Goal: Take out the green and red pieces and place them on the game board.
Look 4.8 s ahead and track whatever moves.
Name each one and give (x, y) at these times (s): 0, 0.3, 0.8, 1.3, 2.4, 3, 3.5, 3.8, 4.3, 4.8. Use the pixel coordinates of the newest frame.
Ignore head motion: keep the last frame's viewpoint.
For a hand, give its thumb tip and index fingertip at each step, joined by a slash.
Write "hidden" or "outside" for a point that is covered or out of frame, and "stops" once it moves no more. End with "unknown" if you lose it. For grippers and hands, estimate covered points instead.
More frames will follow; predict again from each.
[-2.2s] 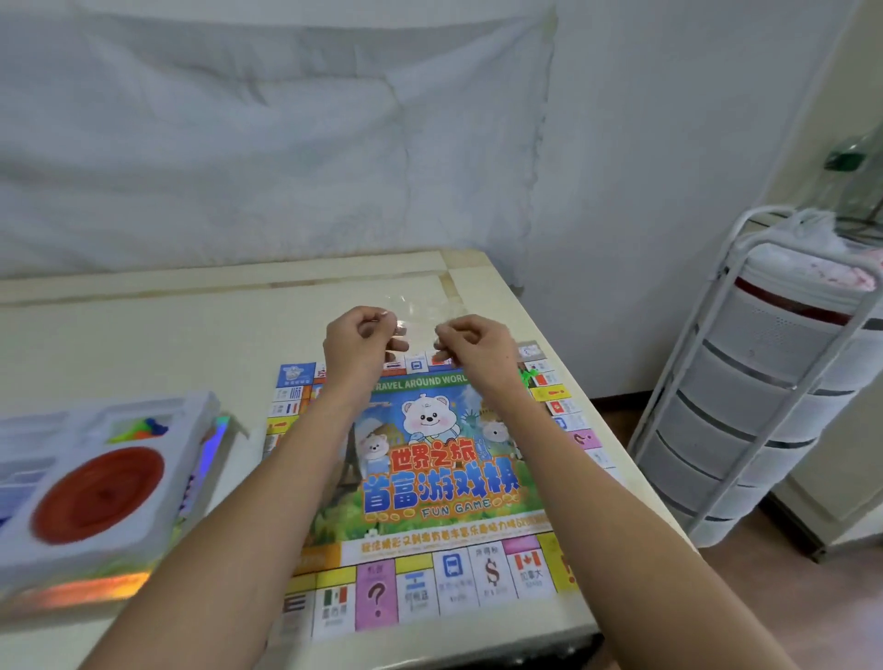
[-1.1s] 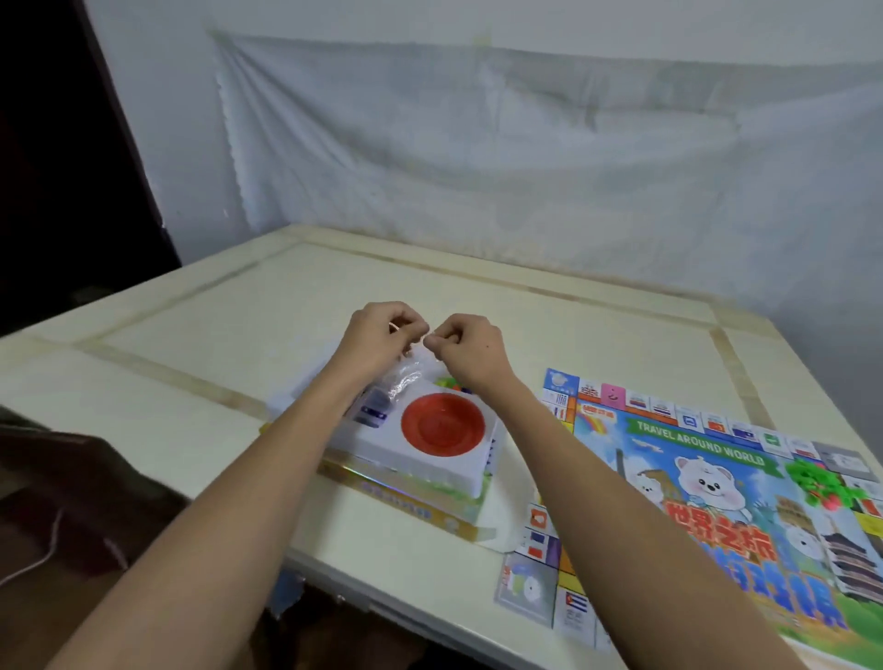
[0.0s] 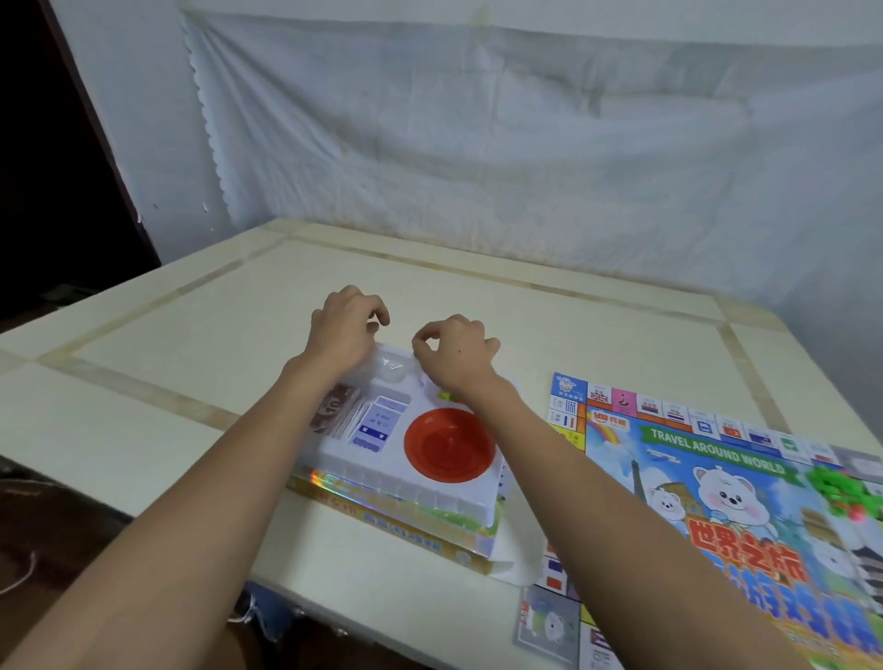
pile of green game pieces: (844, 490) (844, 490) (844, 490) (825, 485) (796, 485) (803, 487) (799, 481) (799, 481) (804, 472) (810, 474)
pile of red game pieces: (855, 511) (855, 511) (855, 511) (855, 511) (838, 513) (845, 495) (851, 508) (840, 493) (848, 474) (843, 477)
left hand: (369, 320)/(382, 320) (491, 336)/(509, 337) (771, 451)/(778, 448) (802, 458)/(815, 447) (788, 441)/(797, 446) (814, 443)/(833, 451) (759, 441)/(782, 451) (759, 438)/(780, 448) (777, 455)/(798, 468) (819, 481)/(794, 463)
right hand: (424, 338)/(413, 342) (558, 369)/(542, 360) (875, 513)/(838, 480) (862, 494)/(841, 476) (855, 493)/(836, 485) (861, 481)/(854, 467) (850, 494)/(833, 481) (846, 484)/(832, 477) (805, 501)/(804, 493) (872, 478)/(855, 471)

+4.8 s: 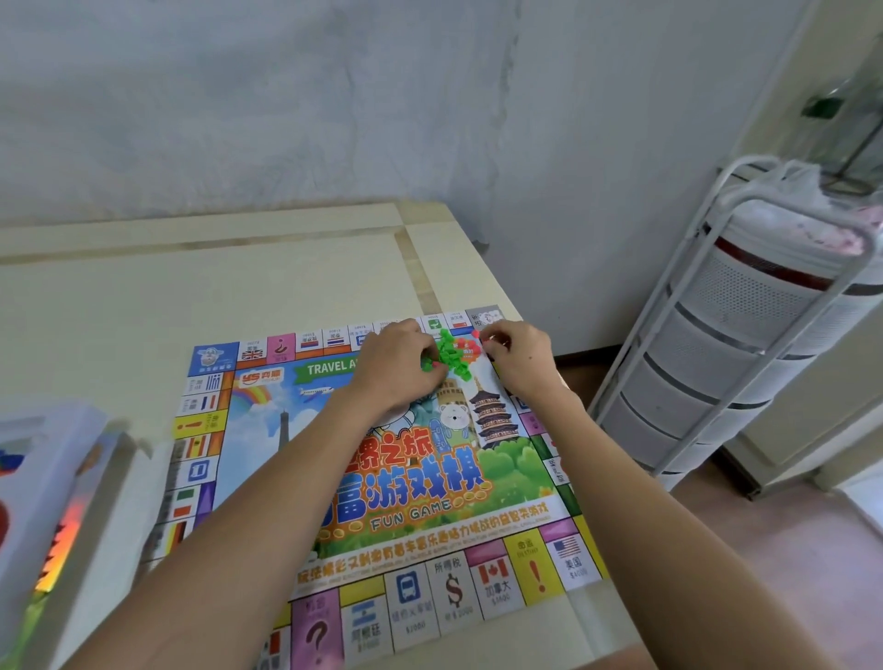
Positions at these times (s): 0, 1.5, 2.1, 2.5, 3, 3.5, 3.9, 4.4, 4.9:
pile of green game pieces: (450, 355) (448, 357) (433, 360) (430, 359) (428, 353) (427, 355) (434, 364) stops
left hand: (450, 362)/(437, 351) (421, 330)/(447, 342) (388, 356)/(409, 337) (414, 384)/(414, 337) (425, 377)/(426, 314) (425, 374)/(435, 332) (386, 356)/(402, 324) stops
right hand: (489, 339)/(481, 336) (474, 346)/(469, 322) (460, 353)/(450, 347) (448, 380)/(455, 351) (437, 368)/(452, 353) (436, 369)/(443, 342) (479, 338)/(467, 318) (463, 351)/(444, 328) (470, 355)/(450, 332)

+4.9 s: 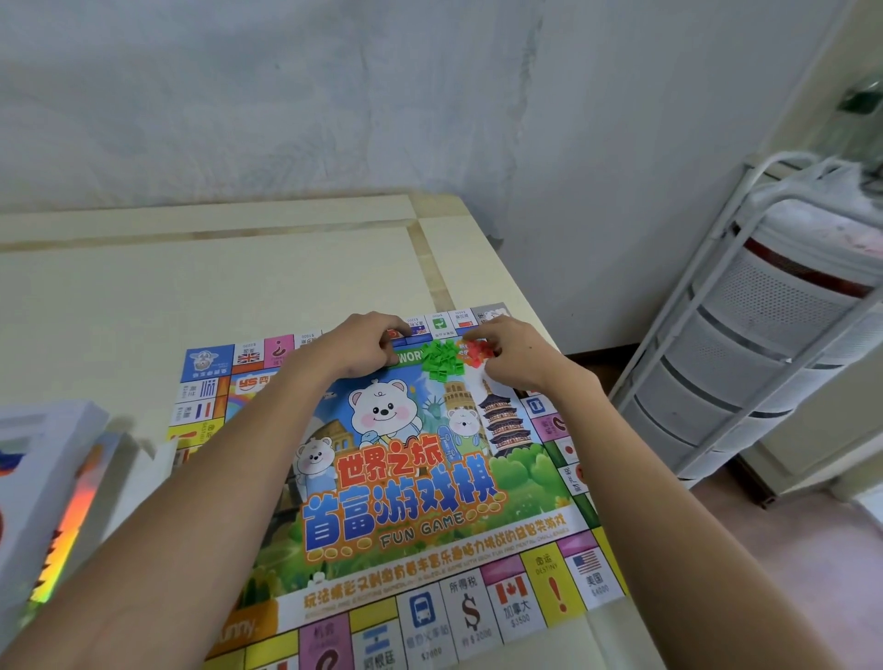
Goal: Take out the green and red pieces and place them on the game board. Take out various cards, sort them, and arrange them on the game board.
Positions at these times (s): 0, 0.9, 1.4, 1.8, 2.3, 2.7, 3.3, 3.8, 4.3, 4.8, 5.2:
pile of red game pieces: (476, 352) (480, 352) (479, 352) (487, 367) stops
left hand: (394, 356)/(410, 328) (392, 346)/(411, 336) (392, 343)/(407, 330) (402, 423)/(387, 362) (404, 437)/(390, 371) (389, 402)/(374, 351) outside outside outside outside outside
right hand: (486, 358)/(465, 333) (475, 354)/(474, 340) (484, 347)/(480, 317) (497, 380)/(495, 349) (506, 392)/(502, 368) (523, 358)/(515, 337) outside outside outside outside outside

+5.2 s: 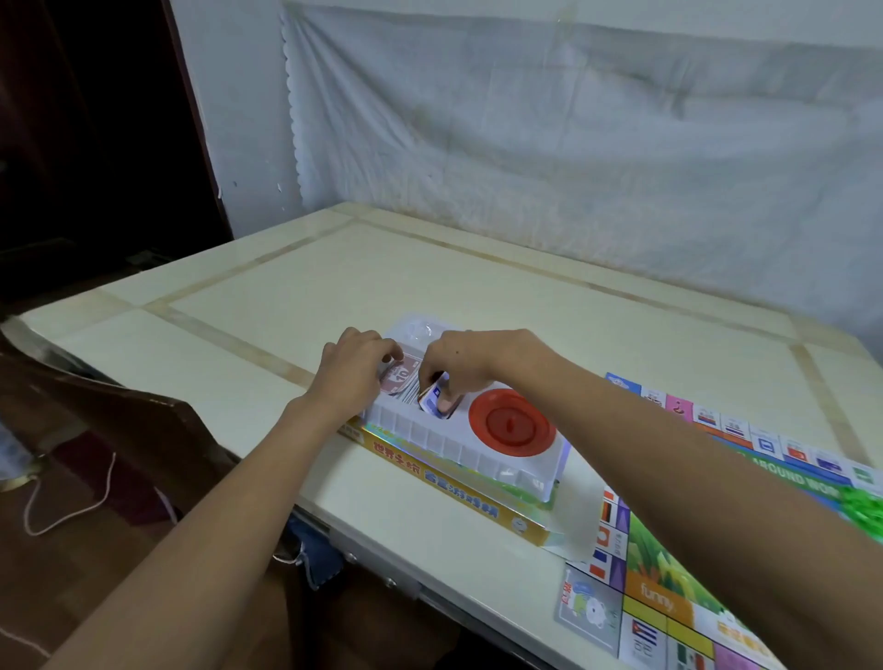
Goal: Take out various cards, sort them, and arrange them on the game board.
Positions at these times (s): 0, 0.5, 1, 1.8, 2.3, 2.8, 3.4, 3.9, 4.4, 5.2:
stack of mixed game cards: (437, 397) (442, 393) (441, 383) (432, 397) (451, 318) (581, 338) (743, 448) (747, 461) (770, 465) (706, 456)
left hand: (366, 362)/(396, 351) (366, 361)/(398, 349) (364, 360)/(398, 347) (365, 360)/(398, 348) (365, 363)/(397, 349) (567, 297)/(579, 306) (761, 406)/(760, 422) (735, 412)/(768, 442) (770, 440)/(790, 461) (741, 467)/(732, 437)
right hand: (442, 408)/(437, 396) (444, 405)/(431, 390) (442, 389)/(428, 377) (437, 416)/(429, 397) (442, 330)/(450, 321) (583, 326)/(567, 332) (744, 487)/(767, 472) (746, 494)/(767, 480) (746, 492)/(786, 477) (759, 467)/(753, 456)

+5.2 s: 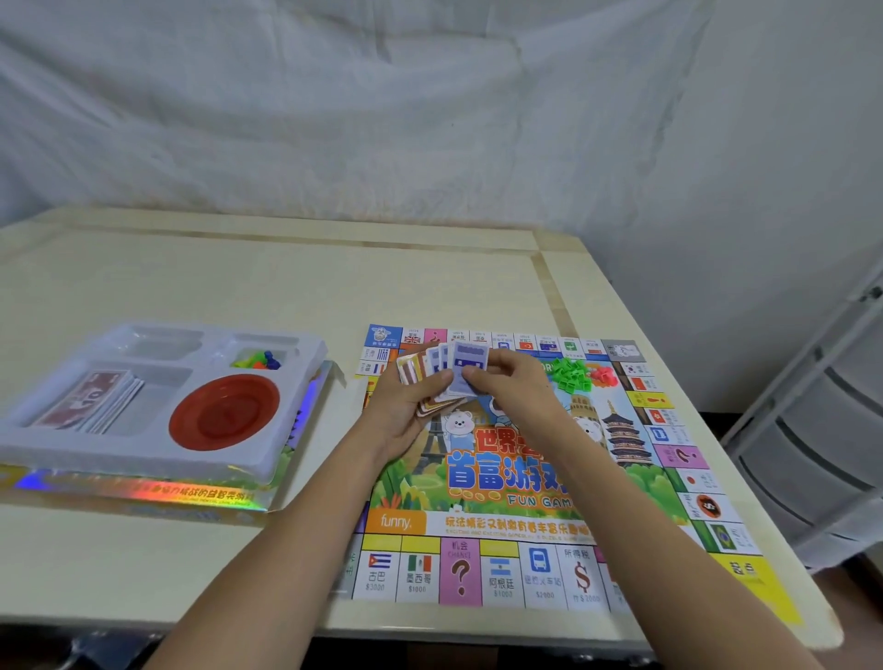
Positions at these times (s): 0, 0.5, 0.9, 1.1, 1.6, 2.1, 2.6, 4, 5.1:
stack of mixed game cards: (430, 376) (425, 375) (402, 354) (403, 361) (351, 329) (378, 345) (433, 364) (405, 343) (442, 366)
blue game cards: (466, 366) (472, 367) (437, 368) (437, 375) (419, 352) (411, 365) hidden hidden hidden
red game cards: hidden hidden hidden hidden hidden hidden (472, 356) (459, 367) (459, 367)
yellow game cards: hidden hidden hidden hidden hidden hidden (446, 356) (411, 332) (510, 362)
left hand: (454, 375)/(451, 351) (449, 367)/(440, 350) (419, 351)/(415, 334) (419, 363)/(419, 341) (371, 332)/(358, 313) (379, 325)/(377, 320) (447, 372)/(446, 334) (416, 343)/(405, 319) (449, 369)/(454, 337)
right hand: (469, 370)/(467, 362) (476, 366)/(474, 360) (454, 364)/(445, 371) (456, 369)/(462, 393) (444, 351)/(446, 355) (437, 354)/(426, 349) (467, 359)/(477, 360) (462, 329)/(451, 324) (506, 363)/(507, 369)

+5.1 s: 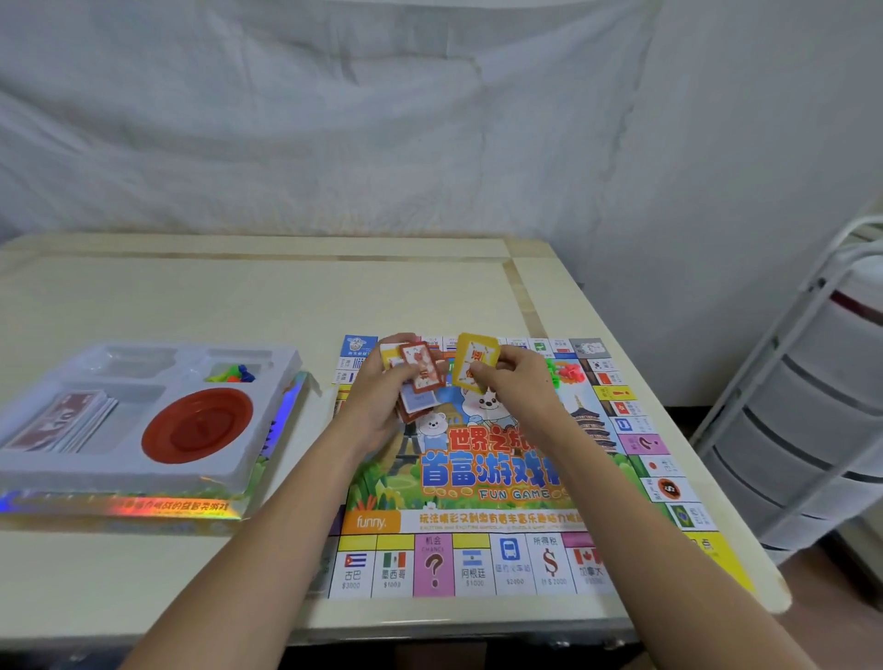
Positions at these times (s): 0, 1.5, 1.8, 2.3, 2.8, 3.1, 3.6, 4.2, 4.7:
stack of mixed game cards: (413, 370) (392, 360) (404, 366) (420, 364) (414, 375) (400, 349) (384, 344) (345, 326) (402, 350)
red game cards: (421, 366) hidden hidden (428, 324) (441, 344) (446, 345) (444, 341) (429, 367) hidden
left hand: (420, 373)/(423, 342) (386, 335)/(386, 325) (409, 331)/(418, 338) (428, 345)/(442, 335) (434, 359)/(442, 350) (424, 352)/(427, 337) (402, 343)/(402, 332) (362, 323)/(358, 313) (407, 347)/(402, 326)
right hand: (474, 364)/(475, 369) (478, 363)/(469, 363) (404, 404)/(413, 364) (428, 347)/(425, 337) (444, 350)/(448, 330) (443, 329)/(441, 352) (450, 337)/(453, 330) (441, 362)/(440, 349) (419, 341)/(434, 330)

